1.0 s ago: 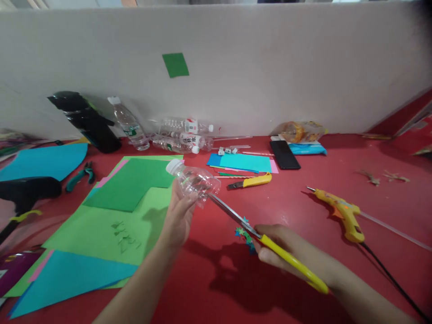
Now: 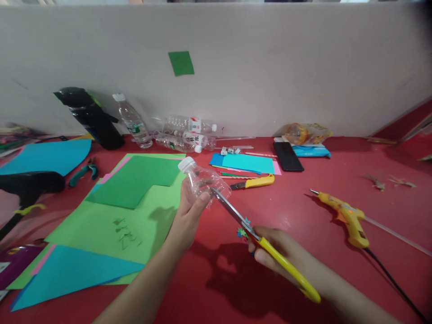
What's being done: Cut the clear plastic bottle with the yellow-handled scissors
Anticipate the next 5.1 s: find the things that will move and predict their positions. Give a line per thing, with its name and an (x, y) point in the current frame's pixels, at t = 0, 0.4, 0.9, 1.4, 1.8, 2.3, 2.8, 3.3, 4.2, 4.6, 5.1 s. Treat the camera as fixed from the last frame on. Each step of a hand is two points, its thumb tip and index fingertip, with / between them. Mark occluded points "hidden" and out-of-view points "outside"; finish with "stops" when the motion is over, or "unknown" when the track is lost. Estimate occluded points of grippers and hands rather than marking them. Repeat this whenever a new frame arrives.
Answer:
clear plastic bottle top with white cap: (203, 183) (202, 182) (204, 183) (203, 183) (203, 182) (210, 187) (209, 186) (214, 189) (219, 192) stops
left hand: (205, 191)/(202, 175) (205, 189)/(200, 176) (206, 190)/(201, 176) (205, 193)/(201, 176) (204, 193)/(202, 177) (215, 199)/(207, 176) (215, 200)/(206, 176) (221, 203)/(209, 178) (227, 212)/(209, 181) (229, 216)/(210, 184) (229, 217)/(211, 184)
right hand: (251, 256)/(259, 256) (254, 263)/(257, 260) (253, 261)/(259, 260) (248, 252)/(263, 259) (248, 251)/(265, 259) (249, 249)/(263, 258) (249, 251)/(265, 259) (248, 251)/(266, 260) (251, 248)/(269, 260) (254, 248)/(265, 264) (250, 251)/(264, 265)

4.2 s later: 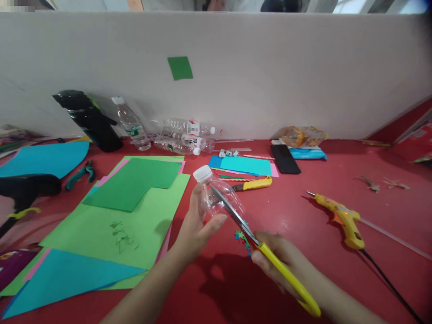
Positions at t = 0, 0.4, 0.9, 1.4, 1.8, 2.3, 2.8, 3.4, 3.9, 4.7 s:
clear plastic bottle top with white cap: (217, 194) (218, 196) (218, 196) (218, 196) (218, 197) (218, 197) (217, 197) (216, 193) (193, 182) (198, 186)
left hand: (224, 214)/(207, 183) (227, 219)/(208, 186) (227, 219)/(209, 187) (227, 220)/(209, 186) (227, 220)/(211, 187) (227, 218)/(212, 188) (227, 218)/(209, 187) (221, 212)/(209, 182) (197, 190)/(190, 173) (199, 190)/(198, 177)
right hand: (248, 251)/(266, 263) (251, 250)/(262, 266) (248, 254)/(262, 267) (254, 254)/(259, 270) (250, 252)/(262, 270) (248, 253)/(264, 270) (248, 256)/(266, 269) (258, 244)/(259, 276) (258, 259)/(265, 259) (257, 266)/(269, 269)

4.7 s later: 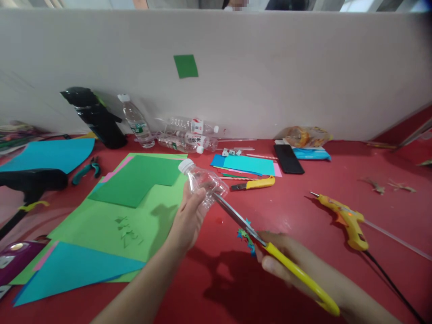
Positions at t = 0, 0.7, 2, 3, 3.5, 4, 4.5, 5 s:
right hand: (261, 262)/(272, 267) (257, 258)/(269, 266) (254, 257)/(270, 265) (255, 260)/(269, 267) (255, 256)/(272, 266) (253, 253)/(264, 261) (258, 256)/(268, 266) (249, 254)/(265, 260)

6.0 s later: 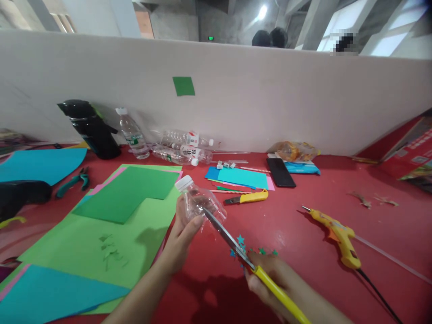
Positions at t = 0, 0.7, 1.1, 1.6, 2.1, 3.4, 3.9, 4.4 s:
clear plastic bottle top with white cap: (199, 202) (201, 206) (201, 207) (202, 209) (205, 210) stops
left hand: (198, 212)/(196, 193) (203, 218)/(202, 197) (203, 217)/(200, 193) (208, 220)/(202, 193) (209, 224)/(201, 194) (211, 228)/(197, 191) stops

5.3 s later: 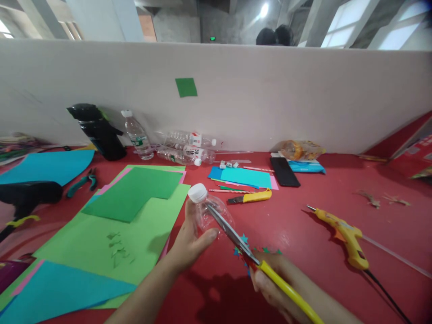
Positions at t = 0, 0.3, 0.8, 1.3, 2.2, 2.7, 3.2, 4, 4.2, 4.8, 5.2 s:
clear plastic bottle top with white cap: (209, 211) (210, 211) (209, 211) (209, 210) (192, 199) (198, 203) (200, 205) (201, 202) stops
left hand: (215, 229)/(201, 193) (215, 229)/(200, 192) (214, 228)/(206, 197) (212, 223)/(201, 192) (191, 198)/(193, 190) (201, 208)/(198, 186) stops

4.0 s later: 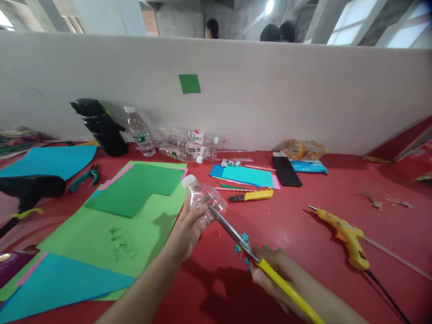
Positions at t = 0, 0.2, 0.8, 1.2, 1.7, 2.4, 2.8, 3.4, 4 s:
left hand: (206, 203)/(203, 185) (205, 203)/(202, 186) (207, 204)/(202, 185) (206, 205)/(200, 184) (206, 205)/(201, 186) (207, 208)/(200, 185) (207, 208)/(200, 184) (209, 210)/(201, 186) (216, 212)/(207, 193)

